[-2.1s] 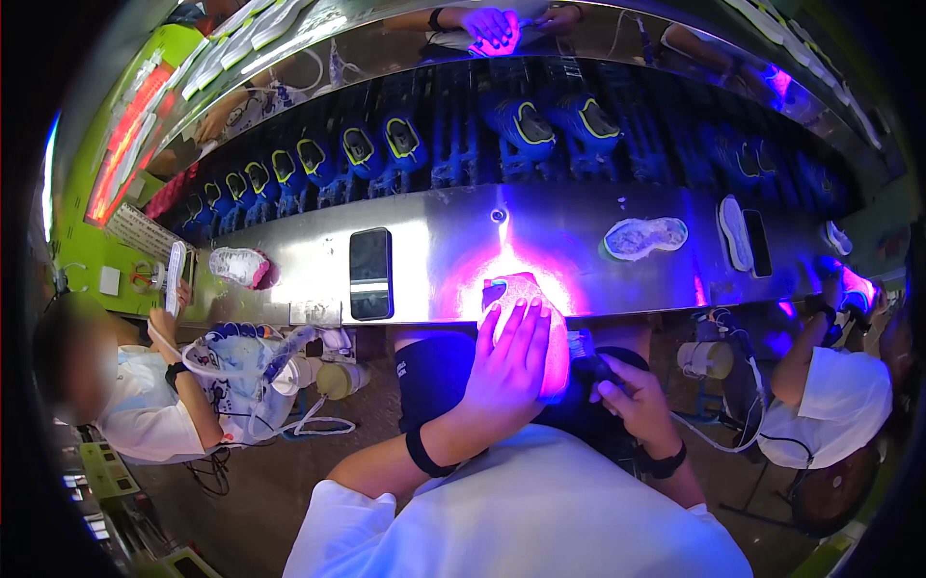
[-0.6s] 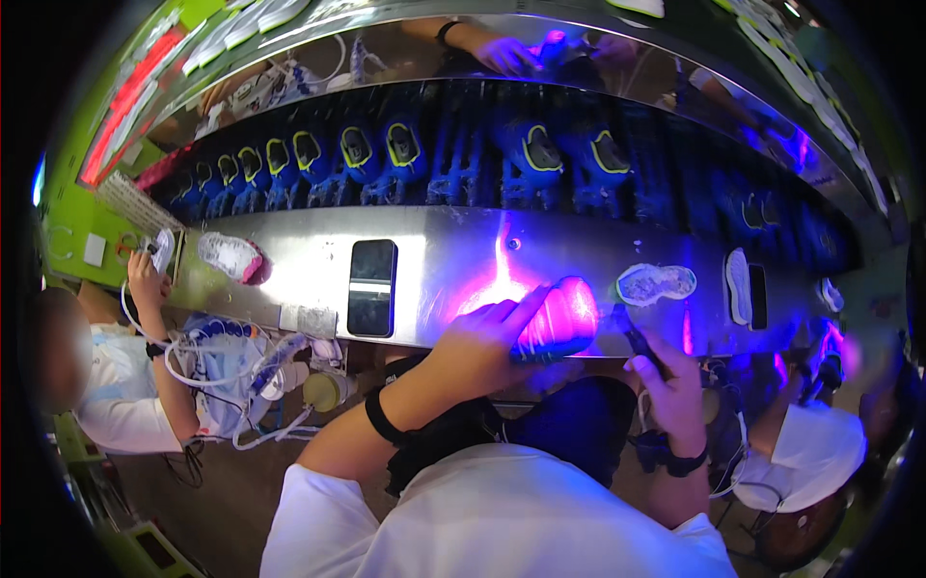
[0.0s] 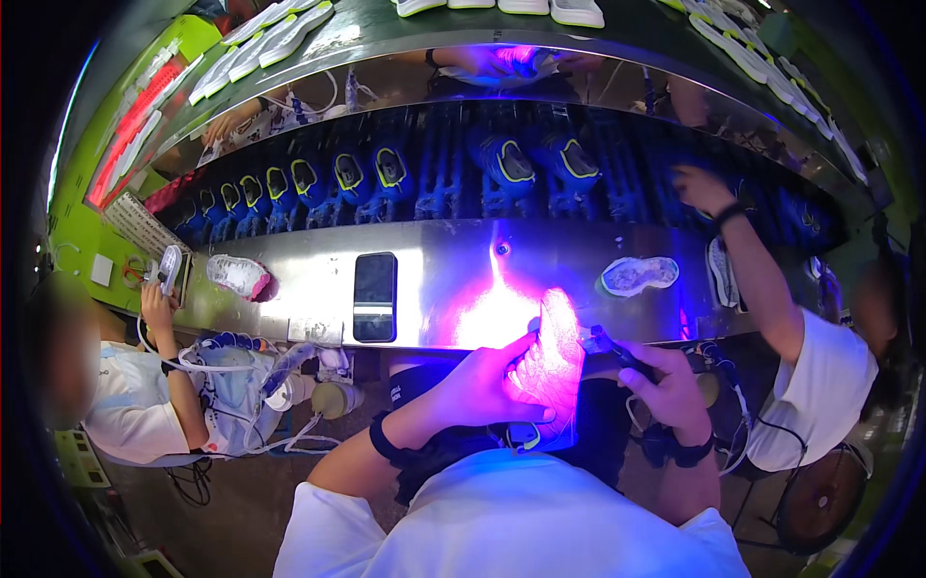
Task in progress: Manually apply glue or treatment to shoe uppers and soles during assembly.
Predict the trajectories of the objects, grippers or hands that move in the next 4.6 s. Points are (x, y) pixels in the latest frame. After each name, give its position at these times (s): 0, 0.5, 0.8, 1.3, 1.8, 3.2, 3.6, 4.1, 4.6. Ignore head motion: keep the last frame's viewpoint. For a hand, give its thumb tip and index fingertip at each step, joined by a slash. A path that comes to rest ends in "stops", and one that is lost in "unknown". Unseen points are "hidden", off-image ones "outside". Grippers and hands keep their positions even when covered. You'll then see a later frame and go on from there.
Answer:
black-handled glue brush with hose: (616, 351) (618, 382) (627, 366) (610, 396) (642, 356) (575, 368) (631, 332) (626, 312) (652, 329)
blue shoe upper with lime collar: (547, 368) (561, 354) (567, 343) (517, 354) (558, 356) (411, 249) (389, 185) (335, 170) (335, 170)
blue shoe upper with lime collar: (508, 162) (508, 162) (508, 162) (508, 162) (508, 162) (508, 162) (508, 162) (448, 161) (434, 152)
blue shoe upper with lime collar: (573, 162) (573, 162) (573, 162) (573, 162) (573, 162) (573, 162) (573, 162) (573, 162) (506, 152)
left hand: (550, 419)/(538, 336) (564, 370)/(540, 336) (575, 359)/(547, 325) (521, 344)/(515, 328) (527, 328)/(553, 343) (429, 265)/(406, 224) (395, 153)/(376, 145) (469, 182)/(452, 132) (538, 178)/(520, 129)
right hand: (623, 377)/(618, 340) (620, 401)/(616, 372) (630, 382)/(622, 357) (615, 419)/(608, 390) (653, 379)/(646, 340) (573, 392)/(579, 355) (625, 360)/(628, 343) (625, 340)/(626, 320) (648, 356)/(652, 334)

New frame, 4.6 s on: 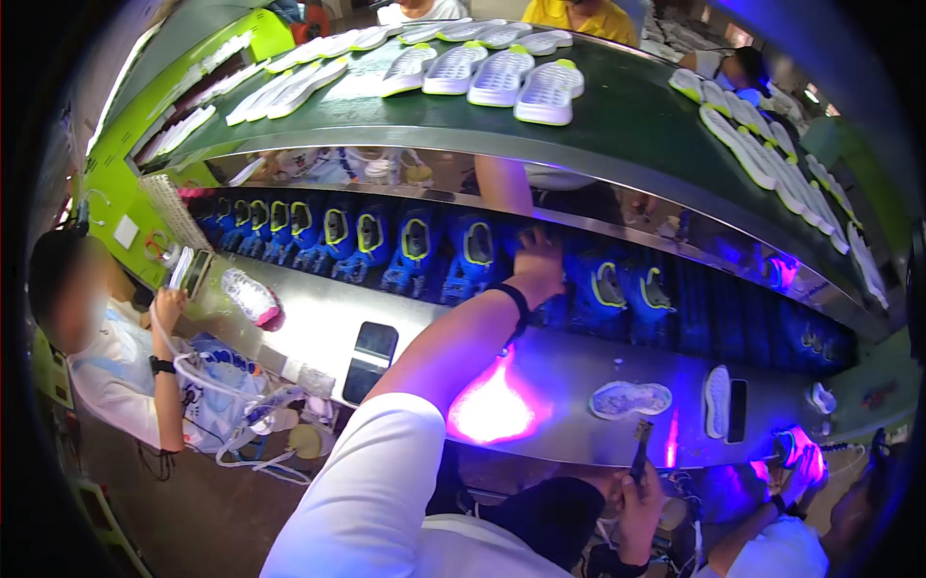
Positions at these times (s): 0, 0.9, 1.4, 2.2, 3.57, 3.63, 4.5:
black-handled glue brush with hose: (639, 454) (643, 468) (537, 442) (534, 493) (613, 467) (609, 458) (591, 447)
blue shoe upper with lime collar: (540, 263) (514, 426) (481, 451) (489, 451) (543, 413) (540, 408) (525, 454)
left hand: (565, 289)/(558, 235) (526, 458)/(551, 440) (479, 489)/(488, 457) (470, 488)/(489, 462) (579, 449)/(570, 387) (574, 446)/(566, 381) (500, 504)/(519, 425)
right hand: (630, 478)/(639, 458) (633, 489)/(644, 464) (543, 457)/(548, 436) (533, 508)/(537, 485) (608, 482)/(616, 458) (608, 474)/(616, 450) (587, 472)/(592, 440)

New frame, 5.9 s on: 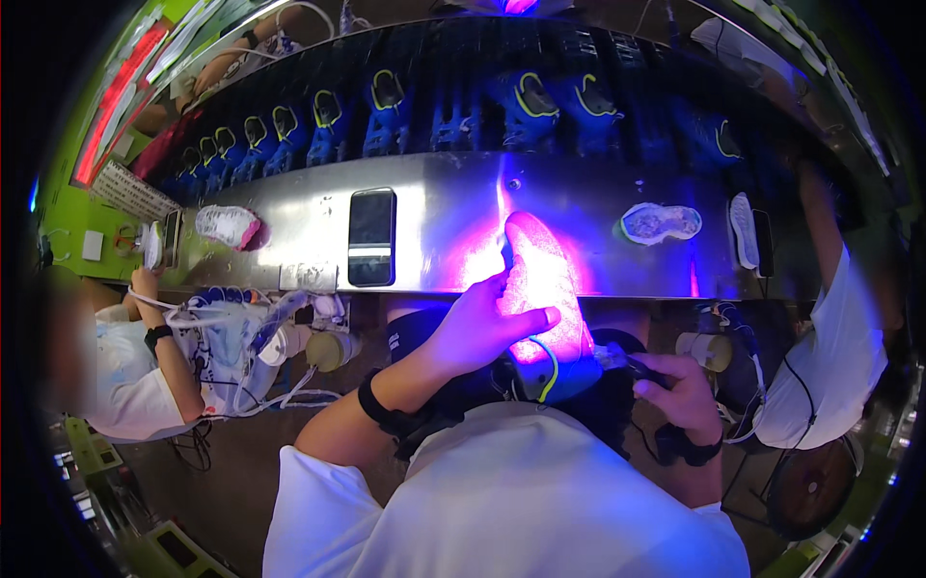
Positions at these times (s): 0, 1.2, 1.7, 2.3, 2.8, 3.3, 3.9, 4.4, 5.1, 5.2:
black-handled glue brush with hose: (631, 366) (663, 333) (605, 315) (617, 277) (659, 293) (668, 286) (670, 291) (695, 297) (699, 280) (695, 296)
blue shoe upper with lime collar: (547, 308) (574, 329) (503, 331) (542, 308) (405, 107) (362, 94) stops
blue shoe upper with lime collar: (528, 100) (528, 100) (528, 100) (528, 100) (528, 100) (528, 100) (462, 87) (431, 88) stops
blue shoe upper with lime collar: (592, 101) (592, 101) (592, 101) (592, 101) (592, 101) (592, 101) (592, 101) (557, 78) (550, 239) (549, 280)
left hand: (557, 319)/(528, 279) (533, 289)/(554, 305) (490, 305)/(535, 342) (534, 311)/(553, 270) (430, 105)/(388, 95) (484, 103)/(459, 60) (488, 118)/(472, 75) (571, 129)/(550, 70) (572, 277)/(572, 216) (564, 296)/(583, 264)
right hand: (637, 390)/(628, 361) (676, 357)/(675, 320) (617, 340)/(613, 302) (617, 299)/(623, 270) (650, 327)/(653, 305) (661, 316)/(661, 303) (666, 315)/(668, 301) (690, 326)/(692, 306) (693, 306)/(697, 280) (689, 319)/(696, 291)

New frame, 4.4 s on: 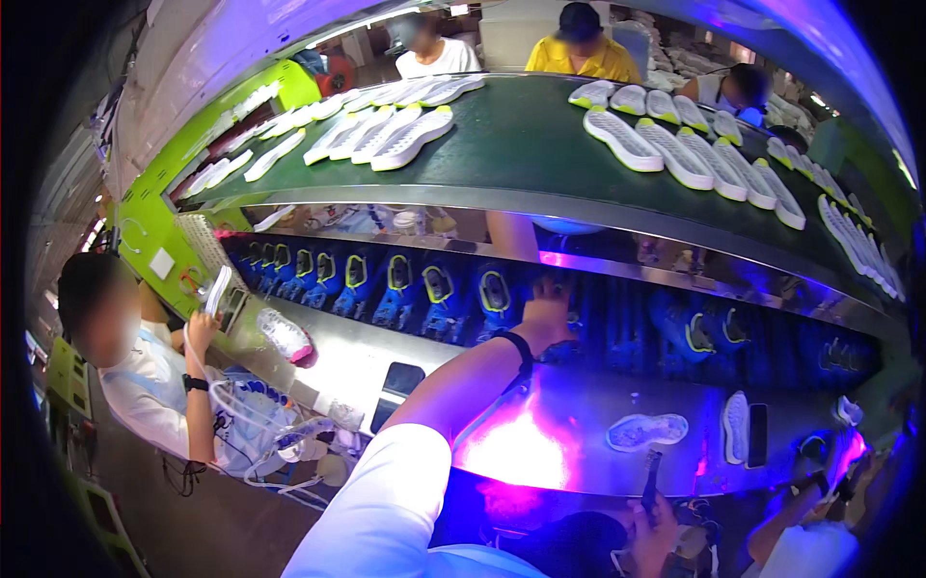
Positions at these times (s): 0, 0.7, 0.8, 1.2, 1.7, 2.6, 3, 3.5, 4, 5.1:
black-handled glue brush with hose: (650, 484) (650, 472) (641, 484) (565, 476) (541, 473) (551, 507) (566, 515) (596, 510) (604, 467) (587, 483)
blue shoe upper with lime collar: (557, 311) (516, 426) (517, 455) (489, 470) (481, 471) (490, 471) (514, 475) (541, 453) (529, 427) (522, 491)
left hand: (577, 338)/(570, 284) (549, 458)/(557, 412) (538, 472)/(558, 450) (504, 512)/(495, 467) (475, 507)/(485, 483) (491, 505)/(506, 477) (531, 513)/(532, 468) (570, 485)/(563, 433) (557, 459)/(551, 400) (520, 524)/(519, 460)
right hand: (639, 506)/(647, 490) (639, 492)/(650, 471) (631, 502)/(644, 480) (569, 493)/(575, 473) (538, 487)/(546, 470) (550, 519)/(549, 506) (563, 531)/(563, 512) (585, 525)/(596, 508) (597, 480)/(605, 458) (590, 506)/(594, 483)

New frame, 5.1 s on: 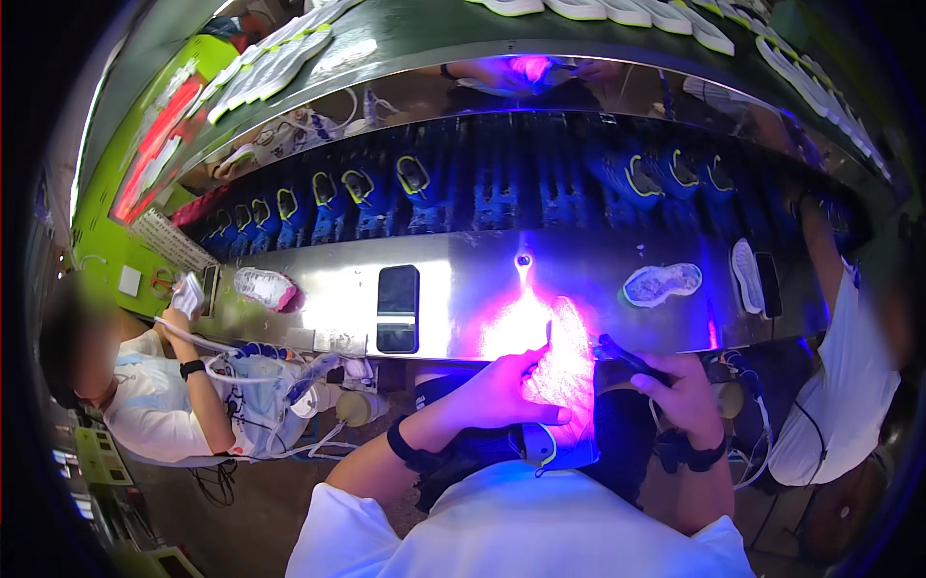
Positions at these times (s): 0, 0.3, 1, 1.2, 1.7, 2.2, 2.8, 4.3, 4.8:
black-handled glue brush with hose: (627, 358) (634, 387) (629, 408) (628, 416) (647, 400) (642, 379) (647, 352) (639, 254) (638, 254)
blue shoe upper with lime collar: (558, 383) (607, 340) (535, 347) (512, 363) (533, 406) (537, 409) (515, 265) (501, 151) (501, 151)
left hand: (569, 421)/(545, 348) (579, 381)/(556, 341) (552, 367)/(544, 335) (541, 360)/(529, 336) (527, 364)/(549, 380) (535, 372)/(582, 392) (523, 267)/(502, 242) (471, 274)/(446, 251) (464, 277)/(444, 252)
right hand: (637, 384)/(634, 357) (634, 403)/(630, 382) (635, 428)/(629, 405) (631, 437)/(630, 411) (662, 421)/(656, 389) (649, 400)/(646, 366) (647, 374)/(656, 344) (636, 284)/(640, 260) (634, 282)/(639, 259)

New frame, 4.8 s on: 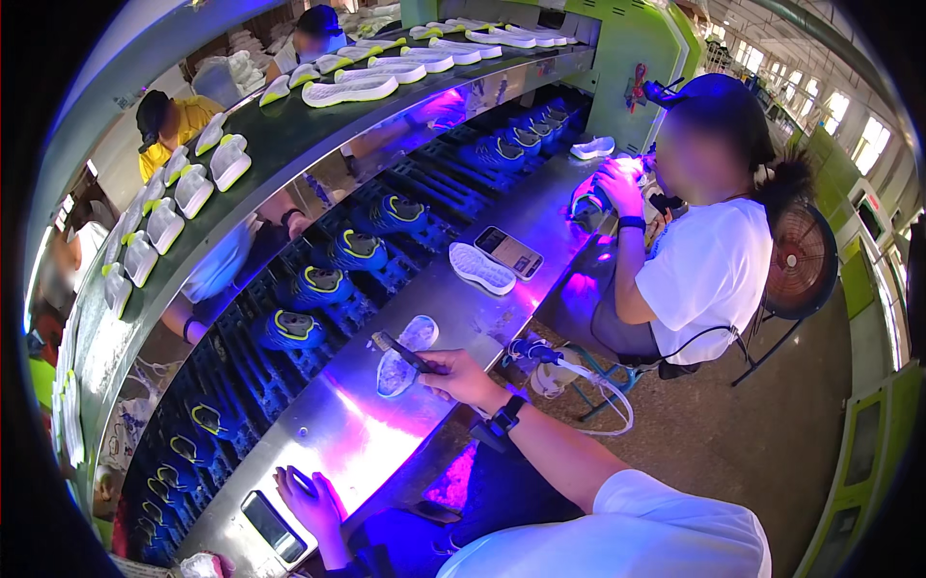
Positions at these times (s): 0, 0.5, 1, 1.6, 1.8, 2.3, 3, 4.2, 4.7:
black-handled glue brush with hose: (407, 355) (414, 350) (417, 348) (416, 350) (418, 351) (423, 359) (445, 371) (421, 358) (426, 356)
left hand: (316, 477)/(289, 469) (319, 477)/(294, 468) (322, 476)/(295, 468) (321, 478)/(294, 471) (324, 477)/(296, 470) (330, 484)/(300, 477) (345, 498)/(314, 492) (329, 486)/(300, 479) (330, 481)/(300, 473)
right hand: (423, 380)/(412, 357) (431, 376)/(420, 355) (434, 374)/(423, 354) (431, 376)/(421, 358) (435, 376)/(424, 358) (438, 382)/(427, 359) (461, 397)/(451, 372) (436, 383)/(426, 359) (441, 381)/(431, 356)

